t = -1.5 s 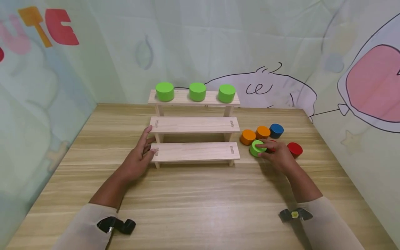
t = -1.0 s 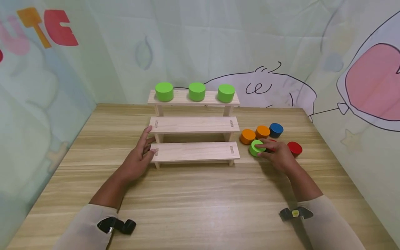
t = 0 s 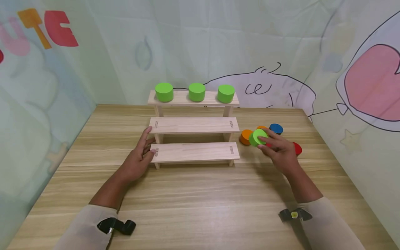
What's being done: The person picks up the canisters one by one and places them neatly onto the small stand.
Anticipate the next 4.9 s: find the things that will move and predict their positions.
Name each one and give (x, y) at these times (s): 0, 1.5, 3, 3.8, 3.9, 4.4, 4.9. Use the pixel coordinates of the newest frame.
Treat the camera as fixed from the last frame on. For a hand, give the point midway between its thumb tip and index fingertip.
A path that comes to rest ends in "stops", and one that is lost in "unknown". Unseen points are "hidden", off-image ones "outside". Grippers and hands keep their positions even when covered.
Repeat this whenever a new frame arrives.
green round canister: (258, 138) (241, 119) (172, 110) (163, 118) stops
right hand: (251, 141) (233, 122) (164, 111) (155, 120) stops

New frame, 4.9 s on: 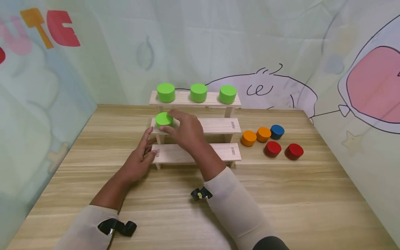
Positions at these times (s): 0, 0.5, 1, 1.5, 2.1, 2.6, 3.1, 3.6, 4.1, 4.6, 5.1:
red round canister: (272, 149) (272, 149) (272, 149) (272, 149) (272, 149) (272, 149) (273, 148) (273, 148) (273, 147) (276, 138) (285, 132)
right hand: (158, 120) (163, 122) (190, 130) (226, 141) (254, 136) (260, 144) (262, 146) (262, 147) (261, 145) (267, 136) (276, 130)

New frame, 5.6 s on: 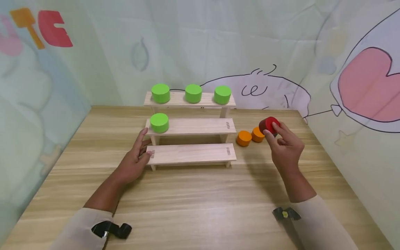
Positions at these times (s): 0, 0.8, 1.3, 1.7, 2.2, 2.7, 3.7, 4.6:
red round canister: (269, 126) (223, 109) (199, 115) (192, 120) stops
right hand: (262, 126) (215, 111) (191, 116) (183, 119) (180, 122) (182, 122) (205, 126) (249, 137)

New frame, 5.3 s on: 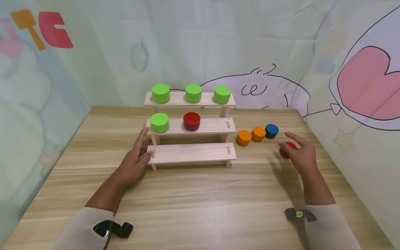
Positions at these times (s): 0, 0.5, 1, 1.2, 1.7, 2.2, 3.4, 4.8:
red round canister: (288, 149) (288, 149) (288, 149) (288, 149) (289, 149) (288, 146) (291, 135) (252, 123)
right hand: (273, 136) (282, 139) (278, 143) (279, 145) (278, 147) (277, 143) (281, 133) (243, 122)

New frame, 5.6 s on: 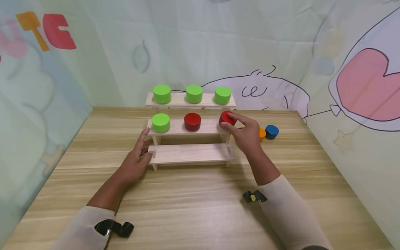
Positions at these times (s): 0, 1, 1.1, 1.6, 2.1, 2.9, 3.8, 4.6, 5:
right hand: (217, 118) (211, 121) (211, 122) (215, 121) (225, 124) (236, 129) (235, 135) stops

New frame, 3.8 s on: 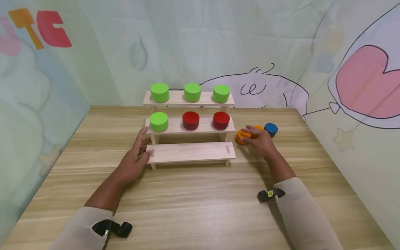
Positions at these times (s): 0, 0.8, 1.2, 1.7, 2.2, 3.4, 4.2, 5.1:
orange round canister: (242, 137) (242, 136) (242, 135) (245, 129) (245, 124) (238, 114) (211, 117) (169, 135)
right hand: (233, 134) (233, 136) (233, 134) (235, 128) (237, 123) (229, 117) (203, 119) (161, 136)

